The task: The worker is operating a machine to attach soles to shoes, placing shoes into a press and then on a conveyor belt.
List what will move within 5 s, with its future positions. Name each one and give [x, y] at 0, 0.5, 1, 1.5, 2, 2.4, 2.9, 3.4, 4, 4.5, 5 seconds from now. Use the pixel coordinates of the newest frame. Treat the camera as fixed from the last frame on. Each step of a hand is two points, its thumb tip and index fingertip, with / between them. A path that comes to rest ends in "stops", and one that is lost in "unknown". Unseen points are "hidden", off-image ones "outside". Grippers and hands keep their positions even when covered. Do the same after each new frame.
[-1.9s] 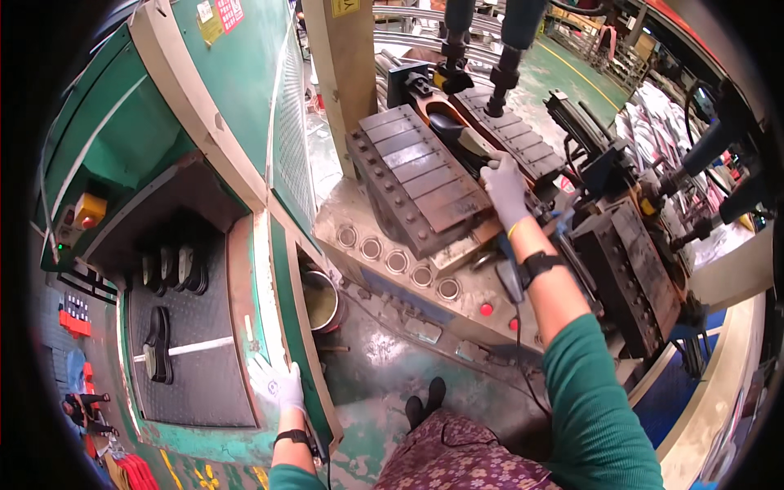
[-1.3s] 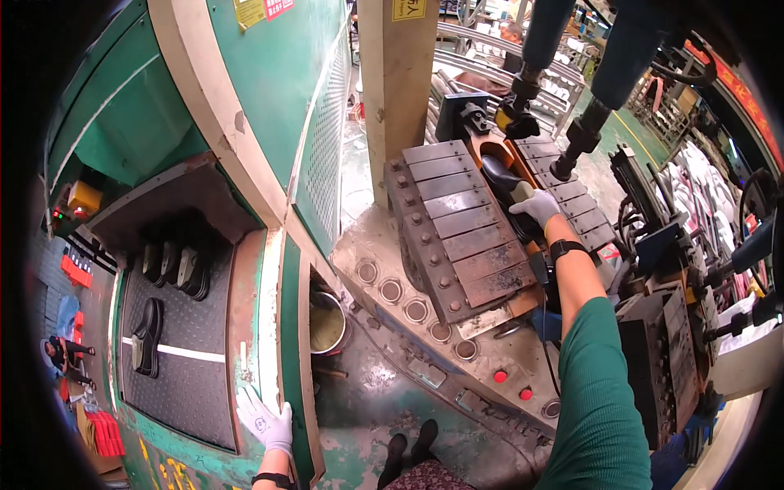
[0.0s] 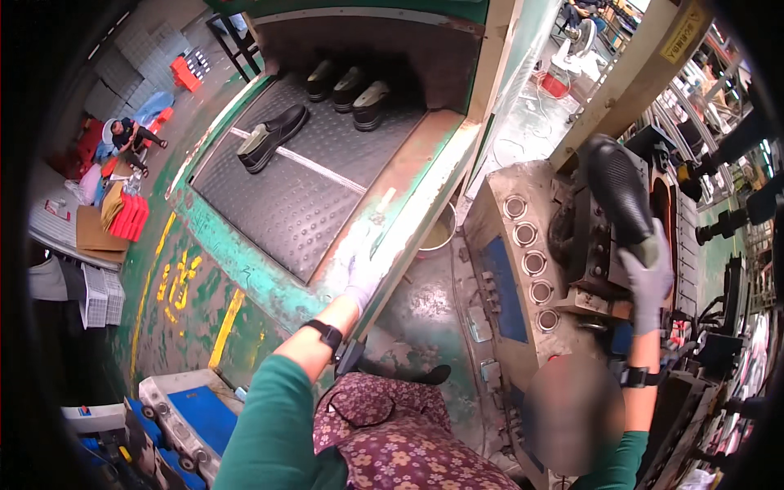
black shoe on green last: [620, 196] [329, 186] [294, 147] hidden hidden hidden hidden hidden [299, 141] stops
black shoe on green last: hidden hidden hidden hidden hidden hidden hidden outside [537, 476] [688, 280] [678, 244]
left hand: [398, 259]/[383, 230] [308, 177]/[325, 170] [300, 126]/[298, 141] [404, 401]/[417, 399] outside outside outside outside [423, 273]/[439, 248] [381, 234]/[374, 209] [372, 237]/[369, 212]
right hand: [622, 250]/[650, 220] [313, 249]/[352, 211] [325, 348]/[351, 335] [342, 465]/[347, 463] [287, 485]/outside [285, 487]/outside [288, 488]/outside outside [529, 463]/[543, 435] [684, 279]/[681, 284] [672, 248]/[673, 253]

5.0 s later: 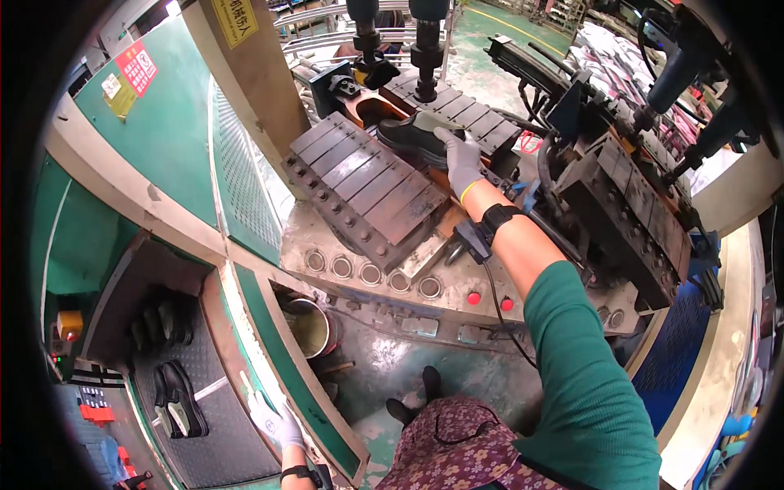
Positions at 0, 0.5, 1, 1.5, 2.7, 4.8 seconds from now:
black shoe on green last: [419, 137] [405, 119] [407, 125] [406, 144] stops
black shoe on green last: hidden [639, 197] [639, 197] [639, 197] [639, 197] [670, 219]
left hand: [278, 402]/[258, 391] [277, 404]/[258, 395] [276, 403]/[257, 394] [279, 404]/[258, 391] [276, 393]/[263, 381] [608, 364]/[619, 314]
right hand: [438, 130]/[448, 127] [417, 118]/[428, 113] [424, 145]/[434, 134] [462, 181]/[464, 169] [520, 398]/[515, 399] [674, 264]/[666, 219]

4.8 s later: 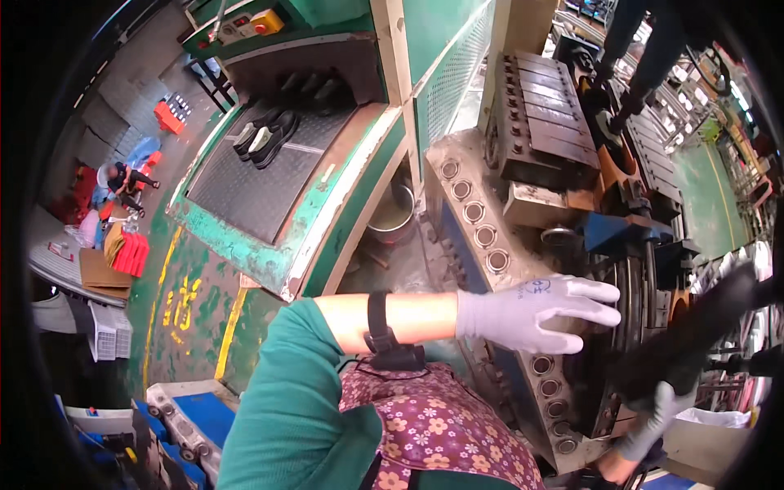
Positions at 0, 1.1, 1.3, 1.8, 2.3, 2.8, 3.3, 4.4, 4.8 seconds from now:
black shoe on green last: [686, 337] [292, 147] hidden hidden hidden hidden hidden [302, 146] [302, 146]
black shoe on green last: hidden hidden hidden hidden hidden hidden hidden [444, 413] [514, 382]
left hand: [567, 348]/[606, 319] [308, 145]/[299, 136] [332, 144]/[326, 123] [368, 464]/[375, 470] outside outside outside [448, 392]/[459, 409] [512, 357]/[533, 380]
right hand: [660, 384]/[682, 356] [352, 310]/[369, 303] [376, 368]/[390, 369] [317, 468]/[320, 471] [285, 472]/[279, 478] [285, 466]/[277, 471] [276, 467]/[268, 472] [404, 439]/[455, 434] [441, 414]/[498, 449]

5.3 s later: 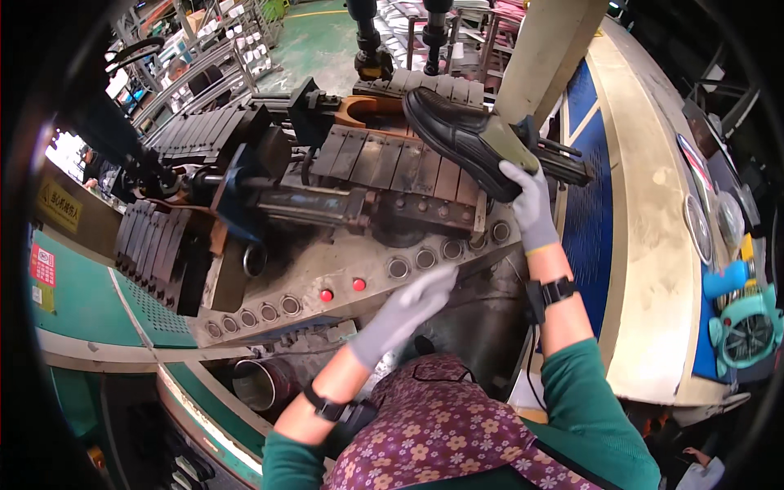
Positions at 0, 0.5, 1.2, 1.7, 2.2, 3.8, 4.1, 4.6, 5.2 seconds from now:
black shoe on green last: hidden [208, 182] [208, 182] [208, 182] hidden [183, 216] [177, 215] [153, 240] outside
black shoe on green last: [469, 143] [412, 113] [391, 119] [403, 115] hidden hidden hidden hidden hidden
left hand: [438, 296]/[440, 268] [349, 441]/[354, 440] [358, 444]/[360, 444] [298, 443]/[288, 439] [274, 461]/[248, 463] [262, 455]/[233, 461] [260, 453]/[231, 458] [251, 446]/[225, 453] outside/[198, 476]
right hand: [500, 167]/[505, 147] [426, 113]/[437, 100] [417, 129]/[415, 110] [438, 124]/[442, 104] [472, 323]/[468, 317] [210, 212]/[216, 196] [206, 209]/[207, 187] [196, 226]/[184, 197] outside/[212, 474]

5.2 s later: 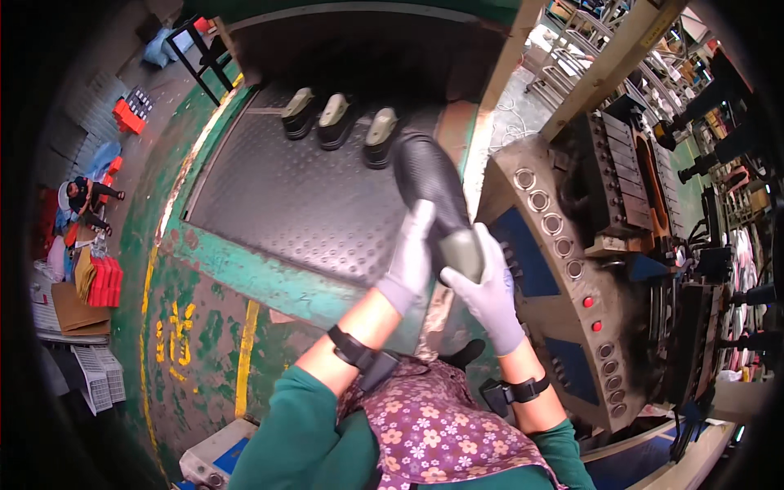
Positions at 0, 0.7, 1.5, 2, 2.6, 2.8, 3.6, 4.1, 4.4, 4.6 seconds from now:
black shoe on green last: [437, 206] [258, 188] hidden hidden hidden hidden [270, 178] stops
black shoe on green last: hidden hidden hidden hidden hidden hidden [544, 466] [709, 302] [693, 225] [685, 207]
left hand: [424, 202]/[443, 193] [255, 160]/[261, 171] [453, 462]/[451, 455] outside outside outside [518, 462]/[531, 456] [455, 203]/[448, 188] [428, 212]/[415, 197] [429, 211]/[417, 196]
right hand: [445, 277]/[479, 230] [474, 409]/[496, 387] outside outside outside outside [507, 474]/[520, 457] [670, 309]/[676, 303] [674, 224]/[674, 222] [667, 203]/[666, 202]

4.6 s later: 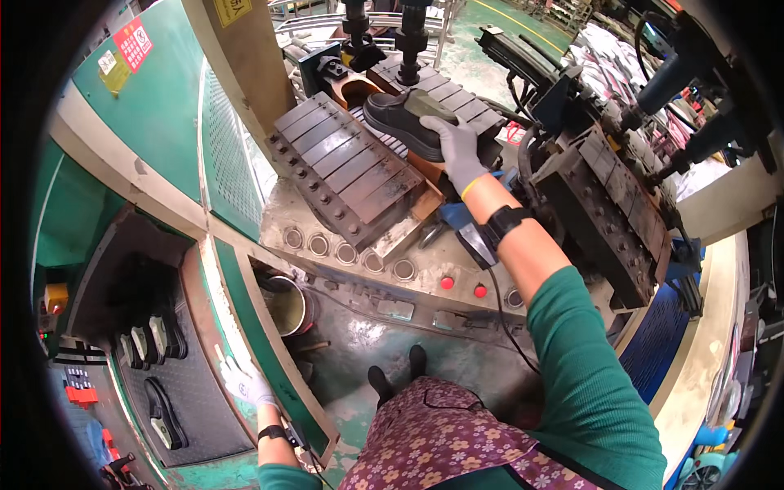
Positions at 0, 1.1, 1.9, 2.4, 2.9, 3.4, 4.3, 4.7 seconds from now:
black shoe on green last: hidden [615, 184] [615, 184] [615, 184] [615, 184] [615, 184] [603, 182] [600, 174]
black shoe on green last: [412, 121] [378, 117] [383, 96] stops
left hand: [239, 362]/[226, 357] [237, 367]/[219, 355] [238, 373]/[222, 362] [245, 361]/[227, 355] [244, 362]/[227, 350] [240, 357]/[228, 353] [363, 417]/[357, 411] [369, 438]/[366, 433]
right hand: [421, 119]/[426, 113] [392, 135]/[401, 117] [428, 136]/[435, 124] [468, 391]/[463, 388] [475, 395]/[475, 393] [518, 376]/[509, 376] [607, 201]/[602, 186] [607, 194]/[610, 175]

